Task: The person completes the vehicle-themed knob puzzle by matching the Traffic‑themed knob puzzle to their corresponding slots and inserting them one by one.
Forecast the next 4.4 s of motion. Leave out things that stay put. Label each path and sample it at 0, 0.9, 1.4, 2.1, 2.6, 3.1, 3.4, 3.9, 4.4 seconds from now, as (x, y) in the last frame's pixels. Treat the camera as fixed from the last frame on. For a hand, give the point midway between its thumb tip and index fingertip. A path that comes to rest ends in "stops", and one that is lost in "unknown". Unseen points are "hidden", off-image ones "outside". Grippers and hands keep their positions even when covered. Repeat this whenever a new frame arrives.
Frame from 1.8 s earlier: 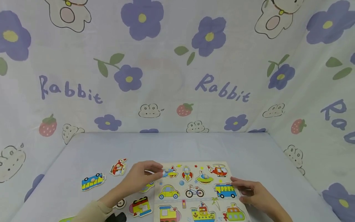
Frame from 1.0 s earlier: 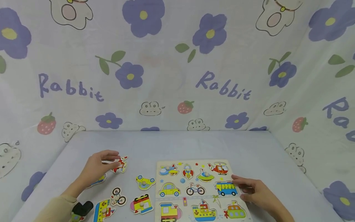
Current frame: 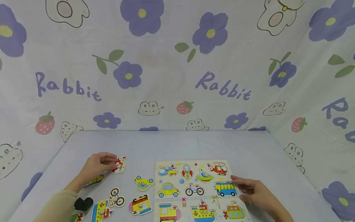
red helicopter puzzle piece: (118, 165) (118, 166) (119, 167) (118, 166) (118, 166) (123, 163) (127, 162) (136, 162) (144, 160)
left hand: (126, 157) (128, 157) (128, 158) (126, 158) (126, 158) (130, 155) (134, 155) (142, 155) (149, 154)

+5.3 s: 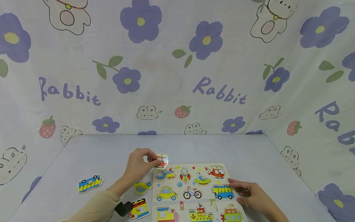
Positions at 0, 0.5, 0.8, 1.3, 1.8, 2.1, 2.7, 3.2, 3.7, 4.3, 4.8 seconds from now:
red helicopter puzzle piece: (160, 162) (176, 162) (184, 165) (196, 165) (208, 168) (215, 171) stops
left hand: (164, 156) (179, 157) (187, 159) (198, 159) (207, 160) (212, 164) (214, 166) stops

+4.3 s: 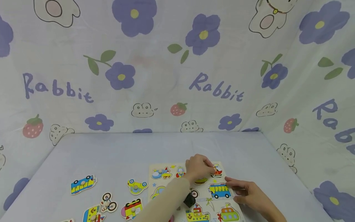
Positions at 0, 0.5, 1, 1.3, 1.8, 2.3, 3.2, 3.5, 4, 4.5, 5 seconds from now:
left hand: (213, 164) (212, 164) (212, 163) (212, 163) (212, 163) (211, 163) (212, 161) (200, 148) (144, 167) (143, 177) (143, 178)

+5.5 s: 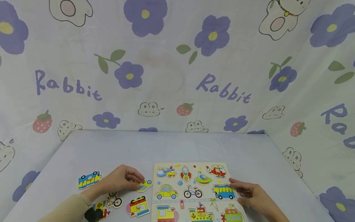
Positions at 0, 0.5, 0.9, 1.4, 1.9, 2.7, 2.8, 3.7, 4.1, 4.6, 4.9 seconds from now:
yellow car puzzle piece: (143, 186) (143, 186) (142, 187) (141, 186) (140, 182) (150, 185) (153, 188) (166, 194) stops
left hand: (149, 176) (149, 178) (149, 179) (148, 179) (149, 173) (158, 171) (160, 173) (168, 179) stops

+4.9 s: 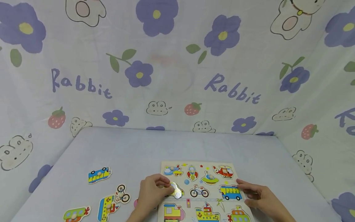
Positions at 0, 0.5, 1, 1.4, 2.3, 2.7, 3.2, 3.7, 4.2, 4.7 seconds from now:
left hand: (176, 179) (177, 179) (178, 179) (177, 179) (177, 179) (177, 179) (177, 179) (179, 178) (133, 174) (125, 184)

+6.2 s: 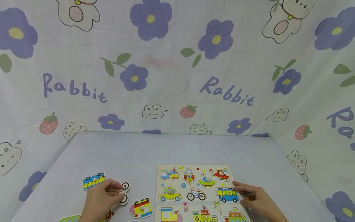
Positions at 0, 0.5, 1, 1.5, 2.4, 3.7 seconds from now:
bicycle puzzle piece: (123, 194) (133, 190) (151, 185) (167, 182) (186, 197) (196, 196)
left hand: (131, 184) (141, 180) (157, 175) (171, 175) (189, 186) (197, 187)

